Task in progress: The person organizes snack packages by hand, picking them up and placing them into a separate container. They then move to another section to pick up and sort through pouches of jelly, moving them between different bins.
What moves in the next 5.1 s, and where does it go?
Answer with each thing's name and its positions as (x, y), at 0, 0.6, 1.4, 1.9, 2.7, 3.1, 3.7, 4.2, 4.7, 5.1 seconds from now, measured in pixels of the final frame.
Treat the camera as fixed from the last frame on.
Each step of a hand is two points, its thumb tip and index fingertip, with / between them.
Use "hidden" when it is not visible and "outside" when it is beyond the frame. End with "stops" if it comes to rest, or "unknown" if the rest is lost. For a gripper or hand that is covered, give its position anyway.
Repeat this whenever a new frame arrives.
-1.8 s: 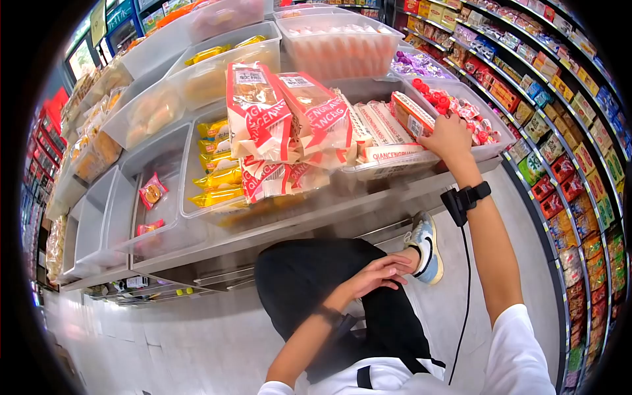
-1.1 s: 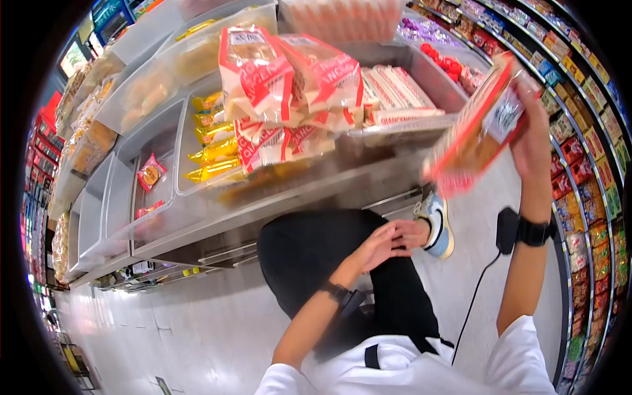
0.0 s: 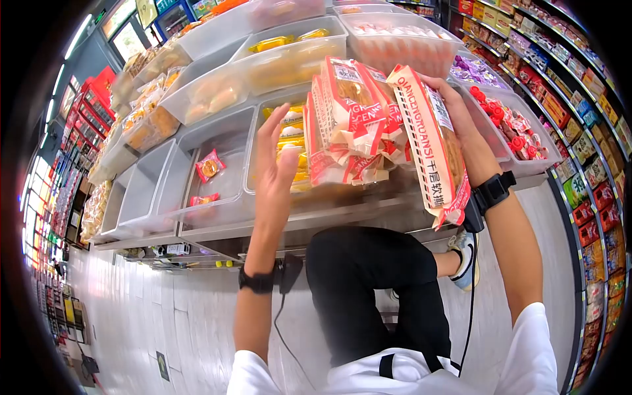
red and cream bread packet: (431, 144) (363, 149) (380, 135) (367, 143) (367, 143) hidden hidden hidden hidden hidden
red and cream bread packet: (351, 104) (285, 103) (275, 105) (271, 104) (262, 104) (226, 114) (251, 156) (260, 163) stops
red and cream bread packet: (387, 111) (321, 101) (349, 88) (353, 87) (376, 101) (366, 123) (361, 126) stops
left hand: (294, 144)/(282, 105) (250, 115)/(279, 106) (236, 109)/(251, 87) (273, 125)/(258, 88) (254, 122)/(247, 98) (207, 132)/(209, 111) (259, 169)/(247, 145) (269, 165)/(255, 139) (262, 162)/(255, 141) (262, 163)/(259, 146)
right hand: (423, 74)/(402, 84) (356, 72)/(334, 90) (369, 70)/(368, 83) (351, 104)/(350, 65) (404, 101)/(410, 88) (385, 140)/(386, 112) (365, 157)/(368, 116) (370, 162)/(373, 112) (425, 123)/(441, 108) (406, 138)/(416, 123)

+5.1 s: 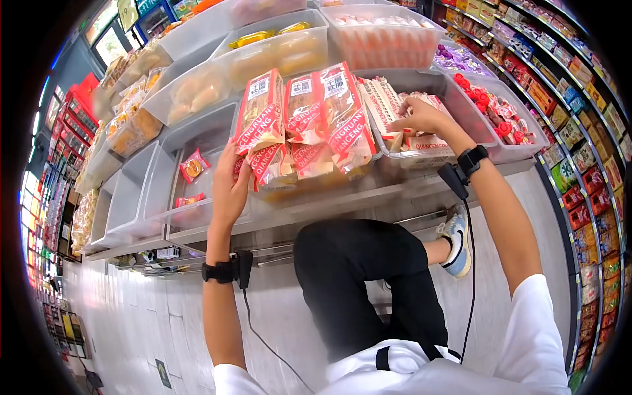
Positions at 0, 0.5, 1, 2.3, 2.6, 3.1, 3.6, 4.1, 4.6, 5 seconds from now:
red and cream bread packet: hidden hidden (384, 106) (251, 191) (206, 144) (227, 130) (237, 132) (235, 132) (233, 129) (228, 133)
red and cream bread packet: hidden hidden (400, 102) (441, 201) (452, 202) (427, 161) (341, 75) (291, 99) (307, 97) (303, 99)
left hand: (245, 158)/(241, 141) (247, 158)/(247, 146) (243, 157)/(243, 146) (244, 235)/(243, 202) (190, 143)/(203, 143) (216, 120)/(229, 124) (217, 106)/(239, 112) (221, 110)/(232, 102) (240, 112)/(236, 95) (325, 153)/(330, 118)
right hand: (390, 126)/(400, 111) (390, 130)/(408, 128) (413, 116)/(414, 119) (490, 264)/(485, 265) (489, 250)/(487, 256) (468, 210)/(457, 185) (373, 91)/(374, 86) (311, 130)/(290, 85) (334, 118)/(339, 108) (419, 96)/(420, 81)

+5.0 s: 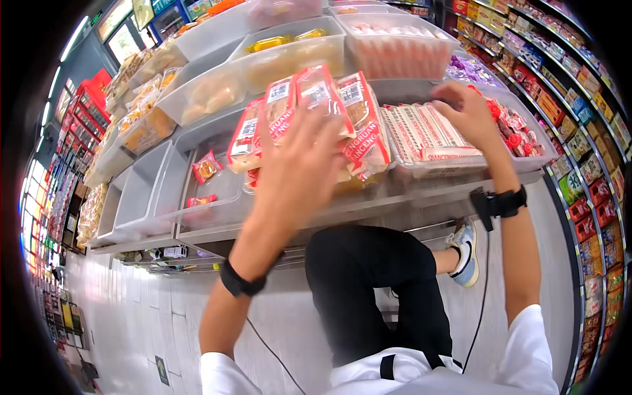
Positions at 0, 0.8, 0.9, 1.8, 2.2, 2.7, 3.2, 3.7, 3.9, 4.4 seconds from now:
red and cream bread packet: hidden hidden hidden hidden (447, 124) (449, 123) (488, 122) (453, 183) (425, 174) (398, 102)
left hand: (344, 161)/(351, 127) (354, 255)/(357, 250) (353, 255)/(355, 249) (352, 256)/(353, 250) (348, 254)/(352, 251) (347, 251)/(352, 250) (397, 249)/(403, 233) (428, 246)/(420, 199) (423, 225)/(408, 185) (359, 158)/(348, 114)
right hand: (434, 108)/(435, 93) (445, 140)/(454, 124) (447, 140)/(459, 129) (451, 141)/(460, 132) (453, 139)/(456, 133) (455, 113)/(461, 114) (531, 117)/(527, 122) (479, 211)/(460, 180) (421, 244)/(416, 188) (406, 104)/(401, 97)

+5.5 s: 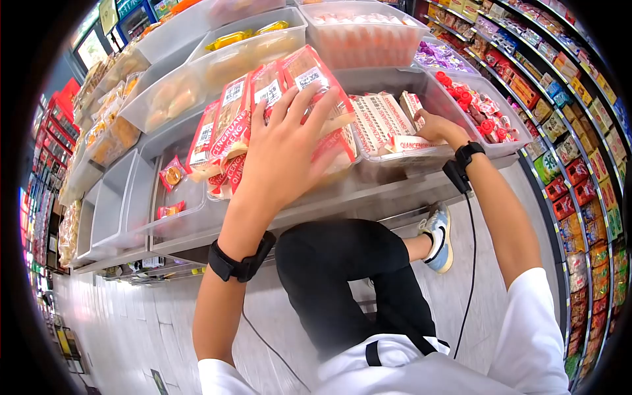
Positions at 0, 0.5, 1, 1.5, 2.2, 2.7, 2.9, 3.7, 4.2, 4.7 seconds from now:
red and cream bread packet: (413, 109) (414, 109) (422, 105) (436, 85) (472, 61) (433, 123) (361, 77) (309, 84) stops
red and cream bread packet: (417, 143) (417, 143) (426, 141) (430, 120) (444, 109) (308, 264) (263, 264) (213, 260) (211, 239) (149, 139)
left hand: (335, 144)/(335, 90) (360, 149)/(373, 111) (413, 145)/(412, 126) (440, 140)/(444, 122) (462, 104)/(454, 49) (262, 245)/(211, 206) (191, 259)/(162, 213) (122, 214)/(141, 203) (187, 259)/(187, 225) (127, 129)/(144, 120)
right hand: (413, 135)/(418, 118) (423, 131)/(416, 123) (428, 124)/(425, 115) (472, 95)/(459, 74) (479, 89)/(481, 47) (424, 41)/(401, 52) (331, 4)/(335, 12) (253, 379)/(226, 237) (258, 329)/(219, 295) (412, 125)/(422, 103)

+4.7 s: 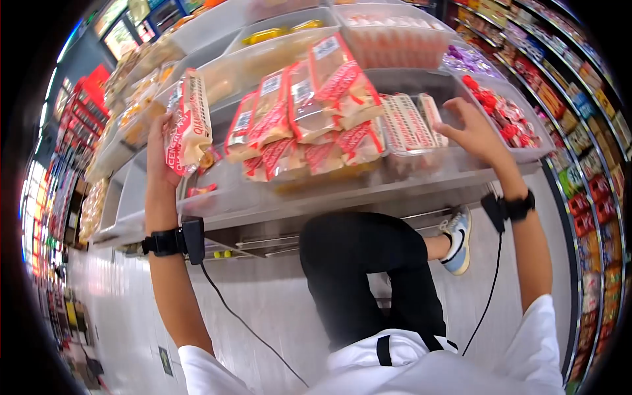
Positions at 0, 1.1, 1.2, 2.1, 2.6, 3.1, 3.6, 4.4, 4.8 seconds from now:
red and cream bread packet: (190, 120) (233, 122) (233, 122) (233, 122) (233, 122) (233, 122) (233, 122) hidden hidden
red and cream bread packet: hidden (413, 122) (413, 122) (436, 94) (405, 222) (368, 242) (335, 232) (219, 83) (255, 106)
red and cream bread packet: (433, 118) (432, 118) (433, 120) (453, 97) (450, 211) (408, 239) (380, 223) (335, 100) (295, 70)
left hand: (169, 109)/(186, 103) (198, 166)/(199, 155) (246, 217)/(250, 209) (346, 242)/(351, 243) (429, 257)/(408, 200) (383, 261)/(379, 228) (350, 241)/(330, 215) (230, 69)/(235, 70) (268, 75)/(261, 77)
right hand: (436, 124)/(447, 104) (427, 128)/(427, 117) (427, 126)/(431, 121) (449, 91)/(451, 95) (444, 267)/(449, 262) (407, 280)/(442, 232) (374, 272)/(408, 230) (345, 109)/(349, 56) (283, 113)/(295, 44)

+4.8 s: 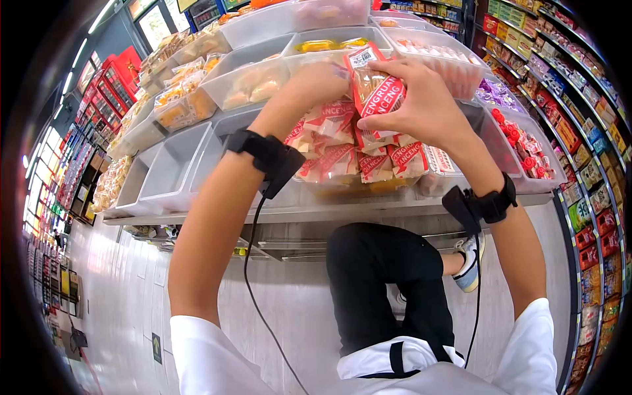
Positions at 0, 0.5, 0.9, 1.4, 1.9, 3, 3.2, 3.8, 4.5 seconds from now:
red and cream bread packet: (331, 111) (318, 99) (324, 99) stops
red and cream bread packet: (375, 87) (356, 85) (362, 104) stops
red and cream bread packet: hidden hidden hidden (433, 143) (436, 146) (496, 230) (498, 231) (483, 125) (434, 159)
red and cream bread packet: hidden hidden hidden (427, 143) (427, 143) (457, 213) (453, 221) (437, 250) (420, 258)
left hand: (342, 85)/(331, 85) (319, 83)/(316, 74) (344, 62)/(318, 78) (312, 82)/(302, 64) (405, 252)/(416, 249) (491, 245)/(469, 207) (484, 242)/(457, 208) (445, 264)/(431, 229) (428, 269)/(411, 231)
right hand: (365, 122)/(378, 65) (345, 109)/(372, 93) (398, 54)/(408, 47) (432, 162)/(443, 155) (443, 170)/(445, 165) (492, 276)/(492, 259) (488, 282)/(495, 254) (528, 109)/(522, 102) (429, 152)/(429, 155)

